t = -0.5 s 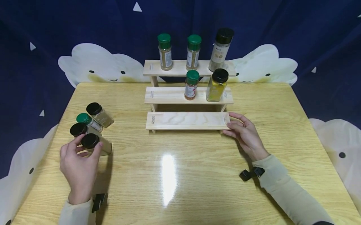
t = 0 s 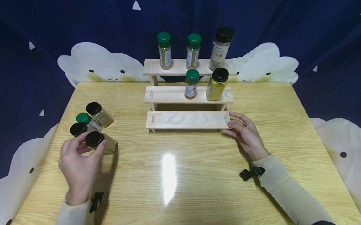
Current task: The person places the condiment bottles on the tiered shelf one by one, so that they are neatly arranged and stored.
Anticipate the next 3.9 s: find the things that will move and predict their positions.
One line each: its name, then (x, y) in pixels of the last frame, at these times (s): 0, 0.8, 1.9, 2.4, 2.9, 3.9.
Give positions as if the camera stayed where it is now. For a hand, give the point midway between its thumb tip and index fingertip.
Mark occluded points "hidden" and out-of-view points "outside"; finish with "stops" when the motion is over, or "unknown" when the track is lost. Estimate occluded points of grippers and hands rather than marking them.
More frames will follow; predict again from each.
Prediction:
black-capped square jar of brown spice: (102, 142) (118, 115) (156, 86) (161, 84) (162, 83) (163, 82)
left hand: (98, 137) (116, 109) (158, 78) (163, 75) (164, 73) (160, 71)

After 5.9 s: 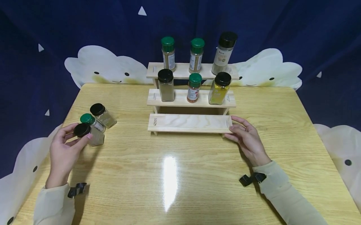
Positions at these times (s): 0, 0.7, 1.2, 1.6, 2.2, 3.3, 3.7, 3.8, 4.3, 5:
black-capped square jar of pale gray spice: (90, 134) (96, 140) (102, 141) (120, 139) (160, 130) (201, 119) (210, 117) (212, 116) (217, 115) (219, 116)
left hand: (88, 130) (91, 137) (98, 138) (117, 135) (160, 126) (205, 115) (216, 114) (217, 113) (223, 111) (225, 112)

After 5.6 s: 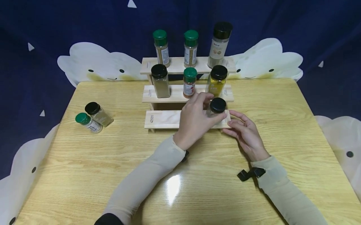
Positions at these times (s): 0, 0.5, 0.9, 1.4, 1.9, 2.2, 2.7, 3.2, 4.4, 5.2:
small green-capped spice bottle: (89, 122) (89, 122) (89, 122) (89, 122) (89, 122) (89, 123) (87, 125) (113, 122) (183, 113) (189, 112)
left hand: (220, 106) (180, 120) (121, 110) (69, 108) (84, 116) (86, 118) (85, 119) (113, 118) (187, 108) (193, 107)

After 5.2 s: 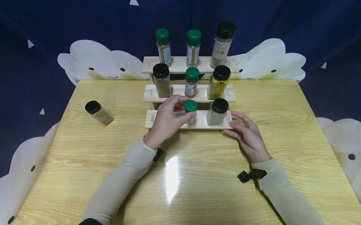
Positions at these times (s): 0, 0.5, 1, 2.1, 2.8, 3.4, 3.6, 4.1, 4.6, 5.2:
black-capped square jar of tan spice: (99, 113) (99, 113) (99, 113) (100, 114) (100, 114) (111, 113) (120, 113) (142, 111) (157, 111) (162, 111)
left hand: (194, 107) (190, 107) (146, 102) (96, 103) (99, 106) (110, 104) (118, 104) (141, 104) (159, 105) (166, 105)

